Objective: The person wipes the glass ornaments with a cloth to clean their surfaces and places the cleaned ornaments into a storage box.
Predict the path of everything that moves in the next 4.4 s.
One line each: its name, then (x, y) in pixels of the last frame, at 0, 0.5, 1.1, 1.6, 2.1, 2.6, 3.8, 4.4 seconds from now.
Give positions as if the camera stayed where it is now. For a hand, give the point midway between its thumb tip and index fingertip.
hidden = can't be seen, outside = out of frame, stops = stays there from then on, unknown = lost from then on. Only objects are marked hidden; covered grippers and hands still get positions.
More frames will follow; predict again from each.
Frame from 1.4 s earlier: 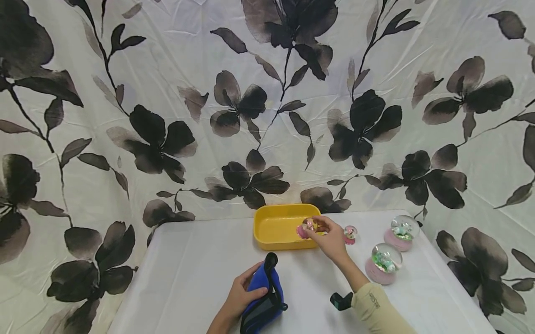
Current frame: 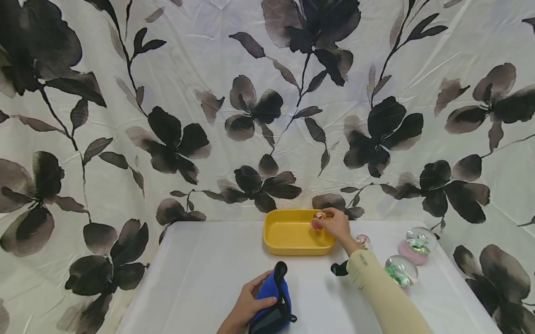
right hand: (310, 215) (311, 213) (309, 215) (309, 216) (308, 217) (307, 219) (321, 213) (346, 219)

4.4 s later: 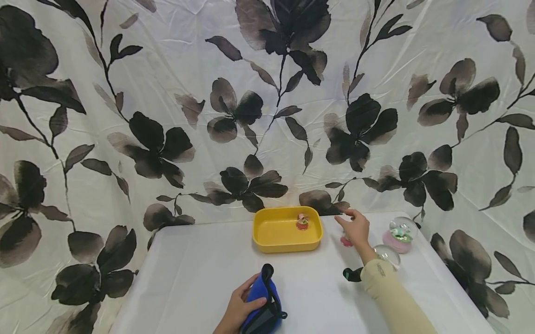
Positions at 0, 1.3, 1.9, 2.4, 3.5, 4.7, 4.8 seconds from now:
small glass globe with pink base: (346, 238) (348, 235) (347, 235) (343, 240) (305, 263) (277, 289) (277, 290)
right hand: (332, 214) (339, 236) (336, 237) (331, 242) (300, 263) (272, 288) (272, 287)

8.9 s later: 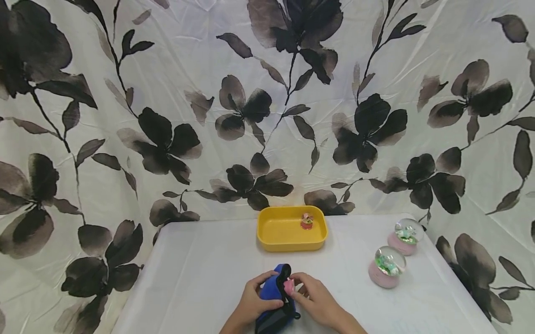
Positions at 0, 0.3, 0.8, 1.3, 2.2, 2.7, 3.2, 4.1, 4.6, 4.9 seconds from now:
left hand: (272, 283) (268, 281) (266, 282) (268, 282) (263, 275) (264, 276) (265, 279) (265, 277) (263, 279) (268, 280)

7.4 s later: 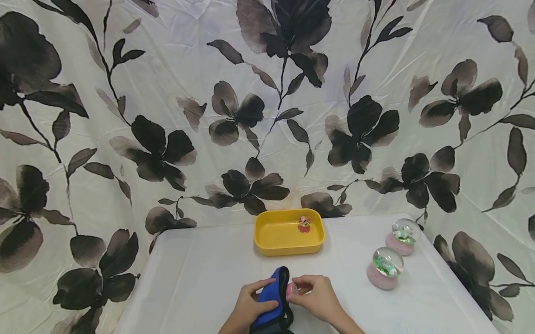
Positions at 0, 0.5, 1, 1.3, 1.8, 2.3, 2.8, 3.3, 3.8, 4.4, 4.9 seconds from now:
small glass globe with pink base: (290, 290) (284, 292) (287, 286) (283, 287) (287, 287) (293, 290) (294, 291) (298, 281) (290, 283) (289, 290) (290, 290)
left hand: (270, 286) (265, 289) (267, 279) (264, 279) (266, 283) (268, 280) (266, 279) (265, 277) (263, 273) (272, 283) (273, 284)

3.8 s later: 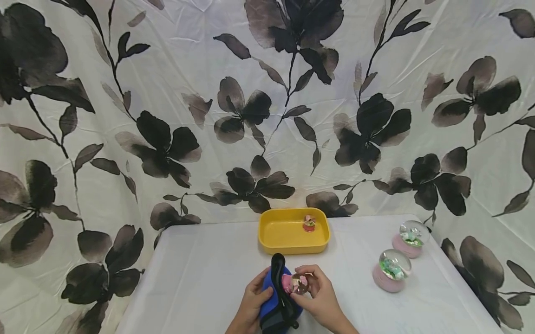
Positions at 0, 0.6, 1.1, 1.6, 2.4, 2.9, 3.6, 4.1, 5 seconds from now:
small glass globe with pink base: (295, 284) (294, 290) (294, 291) (295, 296) stops
left hand: (267, 272) (277, 282) stops
right hand: (287, 279) (285, 287) (285, 287) (285, 291) (284, 288) (282, 288) (283, 292) stops

